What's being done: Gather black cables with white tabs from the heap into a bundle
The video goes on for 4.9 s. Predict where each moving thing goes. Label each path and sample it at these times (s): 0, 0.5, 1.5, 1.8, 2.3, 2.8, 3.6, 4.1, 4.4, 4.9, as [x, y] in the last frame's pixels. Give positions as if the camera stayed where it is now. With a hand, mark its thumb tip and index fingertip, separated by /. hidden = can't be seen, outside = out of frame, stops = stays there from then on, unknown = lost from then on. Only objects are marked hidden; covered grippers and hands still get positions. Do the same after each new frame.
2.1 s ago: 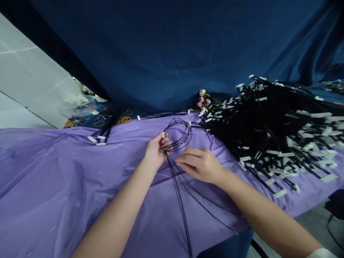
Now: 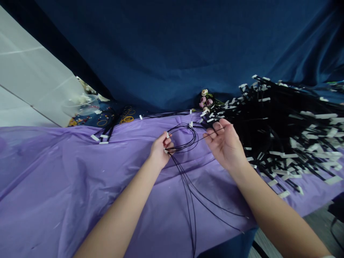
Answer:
black wire bundle with white connectors: [181, 148] [184, 152] [185, 153] [185, 153] [186, 156] [188, 159] [186, 159] [178, 147] [178, 146] [181, 148]
left hand: [168, 131]/[170, 136] [174, 130]/[176, 134] [177, 132]/[179, 135] [177, 131]/[179, 135] [179, 132]/[180, 137] [184, 136]/[185, 142] [181, 134]/[184, 140] [164, 132]/[165, 135] [165, 133]/[166, 136] [169, 134]/[171, 137]
right hand: [230, 125]/[220, 123] [192, 144]/[193, 146] [194, 147]/[192, 149] [194, 147]/[192, 149] [197, 144]/[194, 145] [194, 147]/[191, 146] [192, 149]/[190, 145] [192, 156]/[188, 153] [185, 164]/[176, 165] [186, 163]/[182, 162]

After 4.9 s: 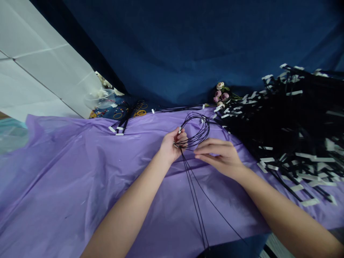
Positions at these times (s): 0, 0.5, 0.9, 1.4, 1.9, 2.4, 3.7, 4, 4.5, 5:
black wire bundle with white connectors: [192, 143] [189, 138] [192, 141] [196, 148] [197, 149] [198, 150] [203, 155] [203, 154] [193, 144] [194, 143]
left hand: [180, 128]/[182, 131] [175, 128]/[176, 130] [176, 126]/[178, 129] [184, 125]/[186, 130] [187, 126]/[189, 131] [189, 125]/[190, 131] [197, 130]/[197, 137] [196, 129]/[196, 136] [178, 128]/[178, 133] [178, 128]/[179, 132]
right hand: [197, 158]/[194, 156] [247, 118]/[238, 121] [233, 126]/[229, 130] [206, 140]/[206, 141] [205, 140]/[205, 141] [205, 139]/[205, 141] [204, 141]/[201, 141] [204, 141]/[201, 139] [205, 149]/[198, 147] [199, 158]/[194, 159]

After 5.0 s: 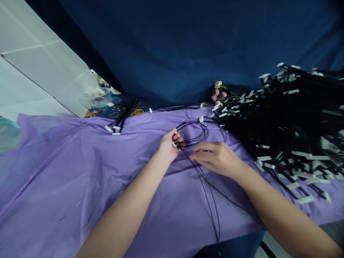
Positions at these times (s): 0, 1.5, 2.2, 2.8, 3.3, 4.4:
black wire bundle with white connectors: [191, 143] [196, 148] [197, 149] [198, 150] [199, 151] [198, 153]
left hand: [176, 128]/[177, 131] [185, 124]/[186, 130] [188, 125]/[188, 131] [188, 125]/[189, 130] [189, 125]/[189, 132] [191, 127]/[191, 135]
right hand: [197, 157]/[192, 159] [207, 133]/[207, 134] [205, 137]/[205, 139] [205, 137]/[204, 139] [207, 139]/[202, 139] [202, 140]/[200, 140]

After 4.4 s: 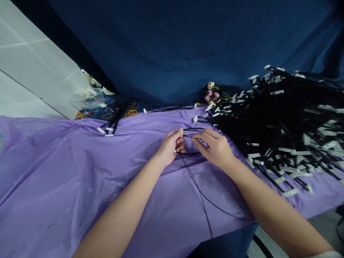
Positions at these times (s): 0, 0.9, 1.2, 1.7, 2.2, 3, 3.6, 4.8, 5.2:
black wire bundle with white connectors: [192, 153] [192, 153] [194, 155] [195, 156] [184, 138] [181, 134] [187, 142] [190, 149] [193, 151]
left hand: [185, 128]/[185, 135] [185, 128]/[185, 135] [187, 130]/[188, 136] [189, 131]/[188, 137] [168, 124]/[169, 128] [164, 124]/[166, 127] [173, 122]/[174, 129] [183, 126]/[184, 133] [187, 129]/[187, 135]
right hand: [195, 140]/[193, 140] [194, 140]/[193, 140] [192, 141]/[192, 140] [192, 140]/[192, 139] [201, 137]/[200, 130] [200, 137]/[201, 138] [217, 123]/[212, 123] [196, 138]/[196, 138] [194, 141]/[192, 139]

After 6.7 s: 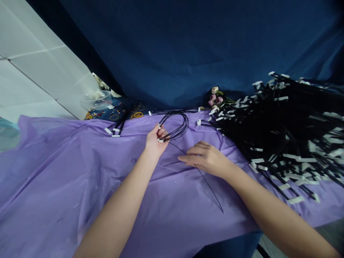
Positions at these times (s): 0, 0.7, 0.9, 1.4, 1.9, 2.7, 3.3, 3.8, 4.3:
black wire bundle with white connectors: [175, 130] [185, 136] [190, 140] [194, 145] [194, 145] [196, 152] [196, 150] [198, 136] [206, 120]
left hand: [159, 125]/[161, 126] [169, 122]/[170, 129] [178, 125]/[179, 131] [186, 130]/[187, 136] [186, 130]/[187, 136] [190, 133]/[189, 141] [195, 133]/[191, 139] [191, 118]/[187, 124] [187, 75]/[186, 87]
right hand: [189, 161]/[179, 159] [240, 120]/[228, 126] [203, 139]/[203, 140] [199, 142]/[198, 143] [199, 142]/[198, 144] [194, 144]/[192, 147] [193, 143]/[192, 146] [209, 125]/[202, 131] unknown

